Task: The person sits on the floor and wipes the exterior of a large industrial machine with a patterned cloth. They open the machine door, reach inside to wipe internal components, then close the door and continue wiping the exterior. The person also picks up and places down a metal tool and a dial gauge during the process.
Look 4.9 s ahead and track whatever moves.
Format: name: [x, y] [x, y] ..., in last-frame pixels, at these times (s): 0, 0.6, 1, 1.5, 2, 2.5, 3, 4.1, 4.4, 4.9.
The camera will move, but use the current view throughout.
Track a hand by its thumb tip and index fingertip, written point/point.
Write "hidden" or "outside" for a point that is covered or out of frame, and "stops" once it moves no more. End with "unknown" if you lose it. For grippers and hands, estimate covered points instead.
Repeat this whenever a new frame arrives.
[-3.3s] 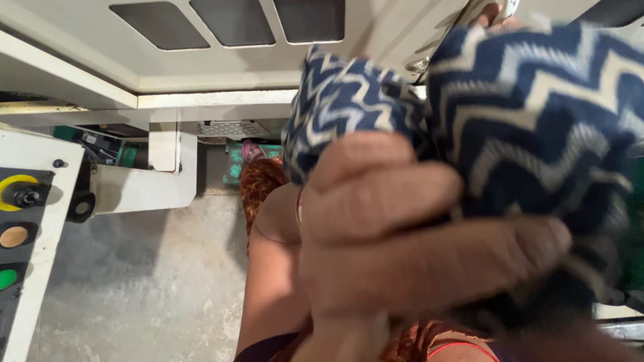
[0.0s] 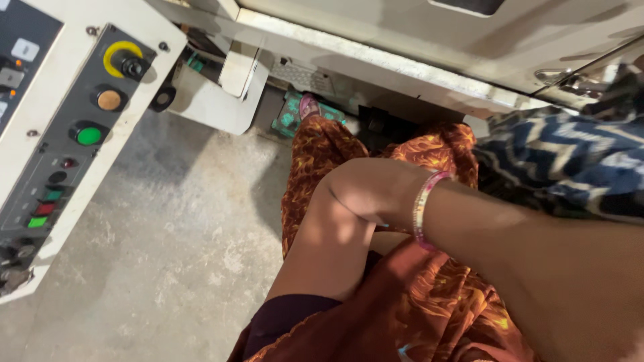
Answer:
navy zigzag patterned cloth: hidden [528, 124] outside outside outside outside outside outside outside outside
cream sliding machine door with six windows: [453, 30] [453, 30] [453, 30] outside outside outside outside outside stops
dark unfinished metal rod: hidden hidden outside [628, 107] [633, 100] [632, 101] [635, 101] outside stops

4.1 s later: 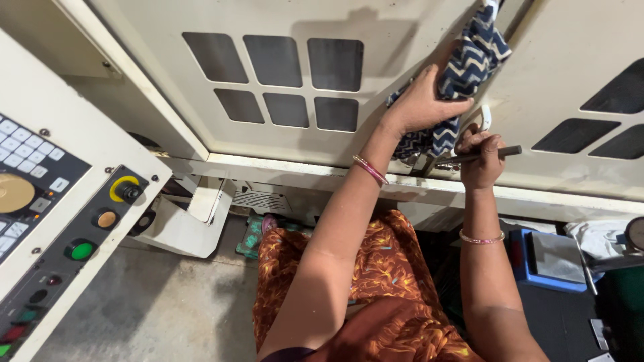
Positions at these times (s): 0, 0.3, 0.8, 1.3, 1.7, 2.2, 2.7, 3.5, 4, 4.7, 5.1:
navy zigzag patterned cloth: [458, 80] [454, 86] [449, 87] [422, 88] [366, 82] [279, 79] [196, 63] [122, 33] [117, 23] [114, 16] [111, 16]
cream sliding machine door with six windows: [287, 65] [286, 66] [284, 66] [266, 64] [221, 62] [164, 57] [133, 62] [69, 64] [58, 50] [54, 43] [55, 49]
dark unfinished metal rod: [483, 155] [481, 155] [480, 155] [483, 156] [485, 157] [486, 160] [491, 172] [313, 95] [307, 32] [308, 45] [296, 29]
shiny machined metal rod: hidden hidden hidden hidden hidden hidden hidden hidden [292, 21] [311, 24] [319, 26]
left hand: [468, 106]/[447, 80] [463, 108]/[440, 82] [463, 104]/[443, 54] [432, 109]/[417, 72] [378, 103]/[357, 63] [298, 78]/[274, 54] [186, 34]/outside [130, 23]/outside [133, 21]/outside [129, 16]/outside [129, 17]/outside
right hand: [499, 139]/[475, 142] [499, 140]/[470, 145] [497, 138]/[464, 146] [500, 139]/[466, 149] [502, 142]/[467, 149] [504, 146]/[472, 151] [491, 155]/[467, 147] [318, 65]/[306, 71] [324, 8]/[299, 10] [333, 1]/[318, 14] [299, 15]/[303, 35]

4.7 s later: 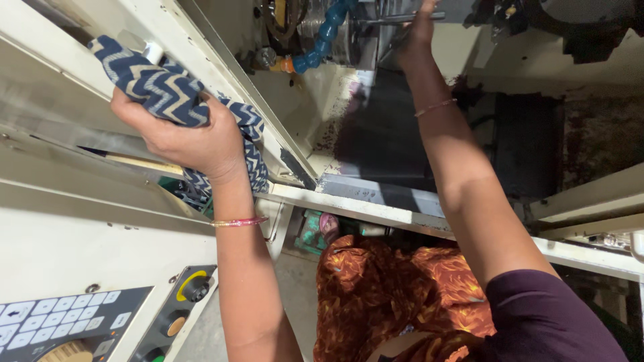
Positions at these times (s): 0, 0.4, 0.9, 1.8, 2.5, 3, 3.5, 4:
navy zigzag patterned cloth: [176, 99] [172, 98] [182, 100] [184, 105] [177, 107] [184, 113] [291, 155] [370, 186]
cream sliding machine door with six windows: [106, 106] [107, 111] [114, 117] [109, 116] [98, 136] [111, 153] [201, 164] [265, 173]
dark unfinished metal rod: [392, 46] [378, 20] [382, 21] [381, 23] [379, 23] [384, 35] hidden hidden
shiny machined metal rod: [401, 18] [410, 17] [392, 44] [389, 42] [381, 48] [415, 100] [519, 190] [552, 205]
left hand: [193, 89]/[131, 78] [193, 90]/[130, 80] [202, 93]/[134, 82] [203, 97]/[138, 81] [201, 102]/[121, 88] [196, 99]/[111, 89] unknown
right hand: outside/[413, 3] [387, 4]/[385, 25] [379, 47]/[413, 18] [378, 55]/[407, 23] [372, 59]/[407, 17] [399, 62]/[403, 46] [493, 177]/[489, 143] [523, 216]/[523, 191]

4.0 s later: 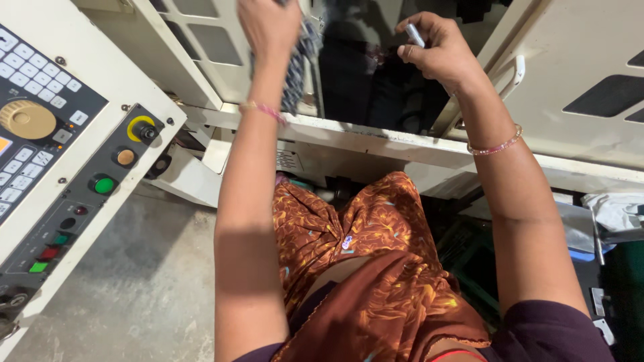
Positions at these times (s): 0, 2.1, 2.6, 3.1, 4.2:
navy zigzag patterned cloth: [300, 60] [211, 240] [316, 201] [306, 223] [321, 211]
cream sliding machine door with six windows: [211, 35] [362, 63] stops
shiny machined metal rod: [418, 39] hidden [526, 13] [589, 100] [643, 295]
left hand: [300, 6]/outside [227, 208]/[193, 169] [328, 193]/[331, 160] [346, 216]/[352, 206] [349, 216]/[349, 199]

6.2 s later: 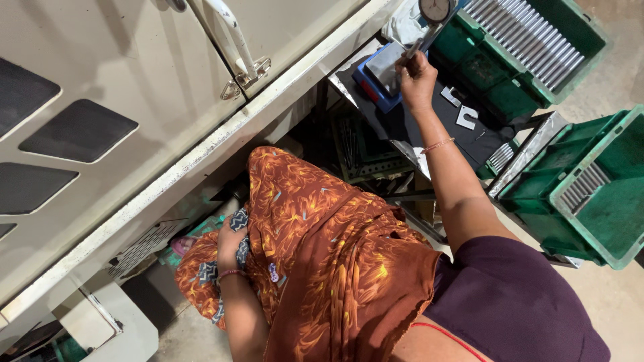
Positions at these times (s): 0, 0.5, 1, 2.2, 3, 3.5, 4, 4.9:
shiny machined metal rod: [412, 53] [411, 45] [411, 41] [414, 39] [417, 41] [464, 48] [496, 6] [488, 3]
right hand: [402, 67]/[403, 56] [399, 61]/[401, 50] [399, 59]/[400, 49] [400, 59]/[400, 49] [404, 60]/[407, 48] [452, 49]/[460, 41] outside outside

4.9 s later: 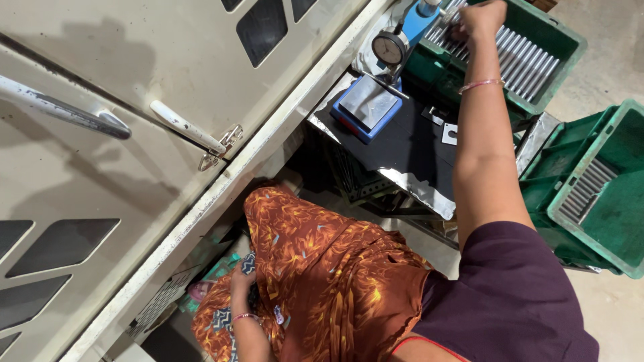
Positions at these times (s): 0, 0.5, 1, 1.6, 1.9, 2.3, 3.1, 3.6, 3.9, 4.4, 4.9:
navy zigzag patterned cloth: [241, 282] [240, 283] [242, 285] [296, 196] [376, 117] [373, 112] [420, 130] [344, 164] [260, 235] [279, 225] [239, 264]
shiny machined metal rod: [458, 22] [454, 20] [450, 33] hidden hidden hidden hidden hidden hidden hidden hidden
left hand: [261, 261]/[246, 248] [262, 261]/[244, 249] [262, 257]/[244, 247] [297, 225]/[295, 197] [274, 231]/[262, 202] [294, 236]/[275, 209] [294, 240]/[282, 217] [289, 245]/[278, 214] [263, 241]/[281, 229] [267, 212]/[273, 209] [250, 254]/[244, 260]
right hand: [464, 3]/[470, 7] outside [462, 43]/[461, 35] [308, 220]/[290, 201] [363, 151]/[364, 114] [349, 116]/[357, 82] [435, 95]/[438, 111] [355, 158]/[351, 155] [287, 258]/[269, 254] [392, 221]/[366, 195] [574, 208]/[586, 203]

